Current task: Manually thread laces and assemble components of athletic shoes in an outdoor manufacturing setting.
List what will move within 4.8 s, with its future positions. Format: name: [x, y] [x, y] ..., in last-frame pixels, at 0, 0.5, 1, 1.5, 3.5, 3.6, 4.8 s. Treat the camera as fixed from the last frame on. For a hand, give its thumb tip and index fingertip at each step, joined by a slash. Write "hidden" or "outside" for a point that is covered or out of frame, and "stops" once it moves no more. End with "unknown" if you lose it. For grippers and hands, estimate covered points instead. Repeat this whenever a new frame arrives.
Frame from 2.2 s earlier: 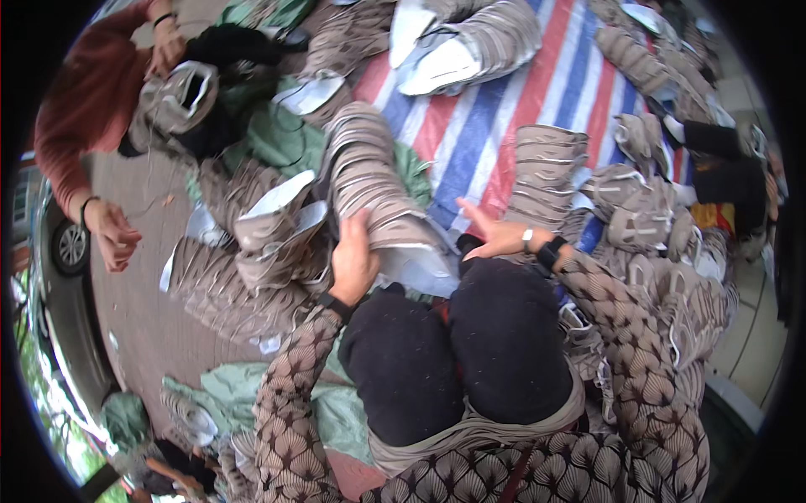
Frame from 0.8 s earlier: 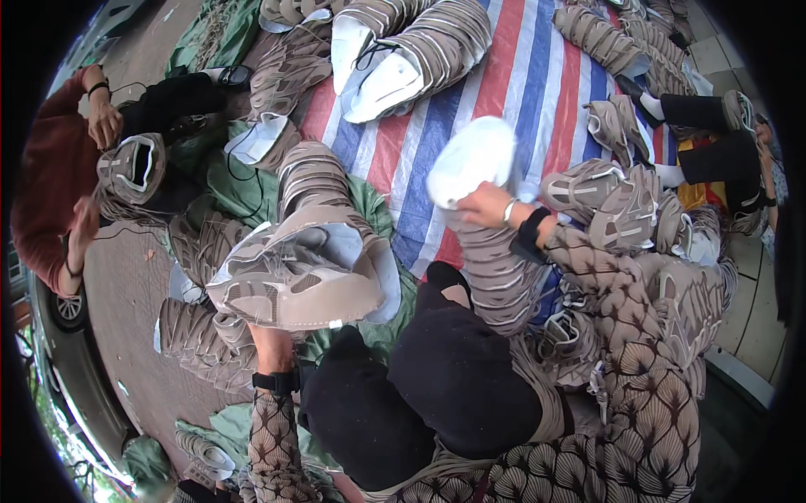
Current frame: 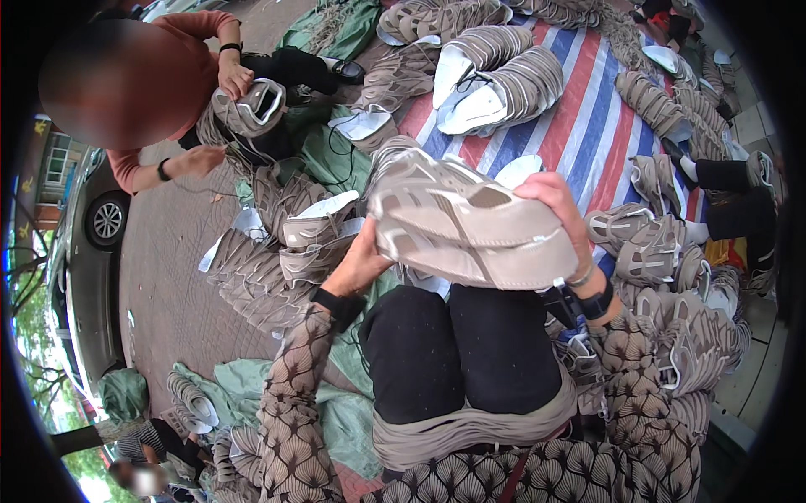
taupe and white sneaker upper: [472, 229] [494, 298] [502, 300] [491, 294] [491, 294] [491, 294] [495, 278]
flat taupe shoelace: hidden hidden hidden hidden [517, 359] [515, 358] [502, 288]
left hand: [396, 248]/[383, 206] [334, 299]/[327, 243] [488, 334]/[479, 298] [492, 408]/[496, 394] [505, 437]/[488, 429] [504, 435]/[487, 427] [477, 360]/[470, 353]
right hand: [514, 241]/[516, 199] [535, 402]/[504, 402] [555, 417]/[513, 414] [540, 418]/[545, 414] [510, 431]/[508, 429] [509, 429]/[508, 427] [526, 352]/[525, 339]

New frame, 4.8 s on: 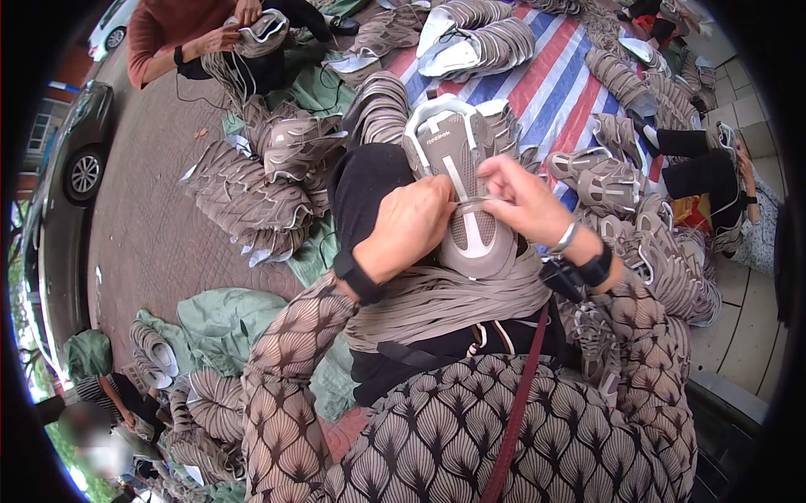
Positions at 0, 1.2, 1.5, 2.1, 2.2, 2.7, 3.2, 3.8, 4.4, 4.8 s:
left hand: [447, 209]/[441, 201] [160, 391]/[158, 393] [186, 269]/[186, 259] [442, 220]/[435, 220] [443, 222]/[435, 223] [446, 217]/[439, 221] [442, 219]/[435, 222] [450, 212]/[442, 210] [450, 211]/[443, 204] [451, 209]/[447, 205]
right hand: [494, 204]/[492, 191] [742, 228]/[743, 240] [668, 161]/[658, 156] [522, 201]/[506, 190] [522, 197]/[509, 183] [506, 195]/[513, 202] [496, 191]/[501, 194] [495, 192]/[502, 187] [500, 215]/[492, 188] [499, 210]/[497, 190]

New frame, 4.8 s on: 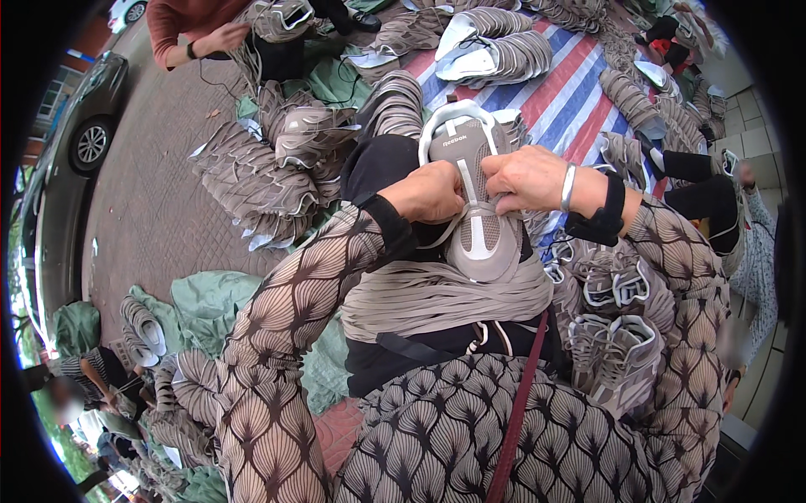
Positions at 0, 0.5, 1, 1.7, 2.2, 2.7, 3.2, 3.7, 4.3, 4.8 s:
taupe and white sneaker upper: [470, 189] [474, 188] [482, 191] [474, 181] [474, 181] [474, 181] [474, 181] [474, 181] [486, 188] [485, 192]
flat taupe shoelace: [475, 207] [481, 204] [479, 204] [496, 216] [468, 212] [475, 224] [485, 210] [479, 184] [455, 143] [453, 149]
left hand: [459, 209]/[455, 205] [459, 203]/[455, 201] [454, 168]/[449, 175] [456, 144]/[458, 152] [429, 103]/[430, 106] [411, 78]/[427, 74] outside [421, 167]/[405, 126] [475, 193]/[470, 190] [470, 202]/[473, 185]
right hand: [506, 214]/[506, 194] [498, 204]/[506, 200] [509, 200]/[514, 195] [478, 63]/[479, 75] [434, 112]/[427, 119] [414, 10]/[413, 23] [441, 90]/[445, 127] outside outside/[504, 18] [537, 1]/[525, 21]

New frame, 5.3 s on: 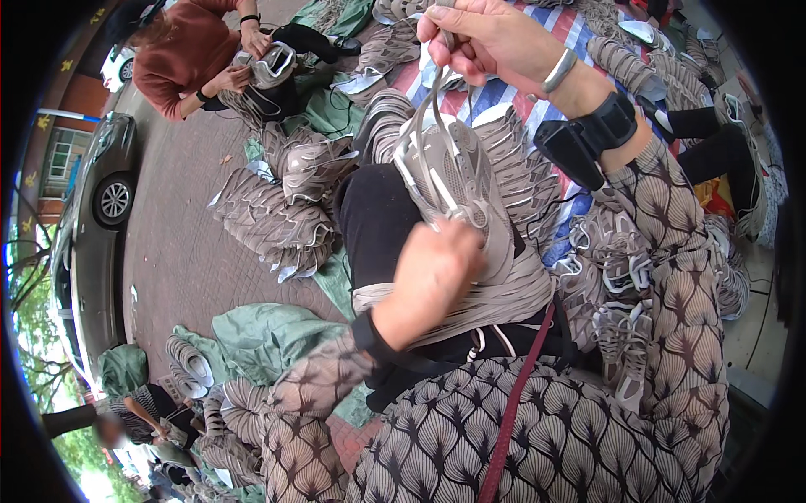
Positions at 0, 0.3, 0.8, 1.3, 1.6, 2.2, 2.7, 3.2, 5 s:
taupe and white sneaker upper: [463, 199] [452, 195] [451, 193] [459, 199] [458, 203] [462, 199] [457, 199] [435, 200] [435, 200]
flat taupe shoelace: [447, 163] [452, 156] [471, 168] [464, 199] [456, 210] [452, 213] [459, 214] [462, 203] [451, 203]
left hand: [472, 266]/[477, 234] [483, 294]/[495, 249] [449, 233]/[452, 221] [452, 232]/[450, 224] [448, 218]/[441, 233] [429, 215]/[431, 226] [435, 216]/[442, 223] [440, 213]/[434, 206] [139, 332]/[148, 322]
right hand: [434, 6]/[427, 34] outside/[326, 17] [370, 6]/[370, 23] [415, 132]/[425, 143] unknown

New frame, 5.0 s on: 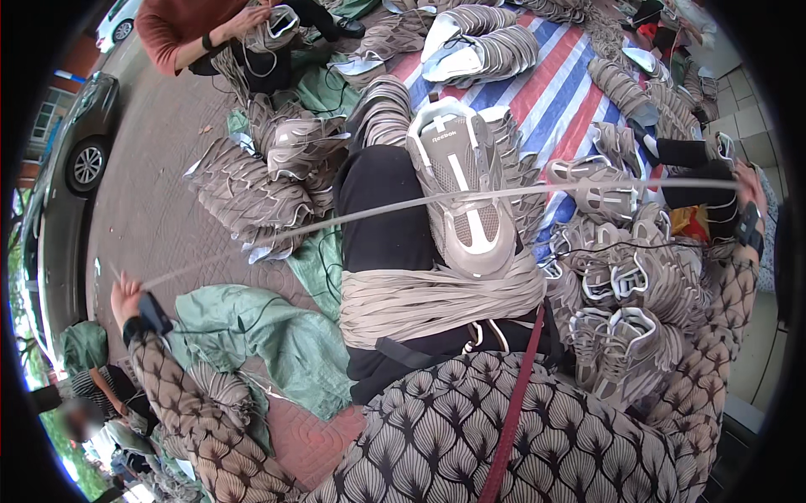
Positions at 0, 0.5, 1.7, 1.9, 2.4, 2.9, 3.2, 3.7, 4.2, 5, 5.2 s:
taupe and white sneaker upper: [462, 186] [462, 186] [489, 188] [490, 187] [492, 192] stops
flat taupe shoelace: [466, 195] [503, 197] [492, 198] [495, 196] [492, 200] [494, 202] [484, 206] [490, 221] [496, 188] [483, 155] [480, 149]
left hand: [112, 279]/[123, 269] [180, 251]/[188, 245] [463, 203]/[450, 211] [470, 202]/[456, 206] [464, 203]/[451, 197] [480, 164]/[472, 166] [462, 71]/[460, 75] outside/[445, 10] [444, 3]/[436, 6] [475, 198]/[471, 195] [480, 194]/[477, 190]
right hand: [605, 36]/[599, 29] [726, 211]/[722, 195] [516, 187]/[525, 190] [519, 187]/[527, 184] [524, 200]/[526, 182] [503, 139]/[505, 141] [463, 66]/[457, 82] outside outside stops

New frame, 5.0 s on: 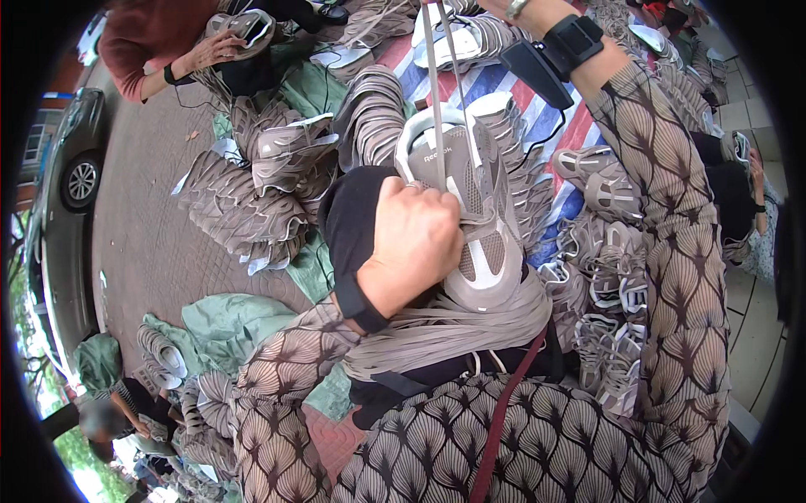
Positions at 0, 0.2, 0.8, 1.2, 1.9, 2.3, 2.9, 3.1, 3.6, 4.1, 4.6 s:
flat taupe shoelace: [453, 157] [449, 152] [455, 159] [455, 200] [454, 129] [449, 138] [419, 129] [424, 130] [458, 196] [463, 194] [468, 203]
left hand: [445, 225]/[440, 222] [450, 221]/[445, 218] [443, 247]/[445, 238] [404, 244]/[421, 234] [475, 227]/[479, 209] [488, 274]/[493, 252] [351, 74]/[381, 90] [389, 40]/[430, 74] [194, 273]/[192, 287] [185, 269]/[186, 257] [426, 236]/[428, 249]
right hand: outside outside outside outside outside outside [442, 15]/[465, 32] [432, 175]/[429, 176] [720, 70]/[726, 79] [722, 159]/[719, 148] [528, 177]/[521, 188]

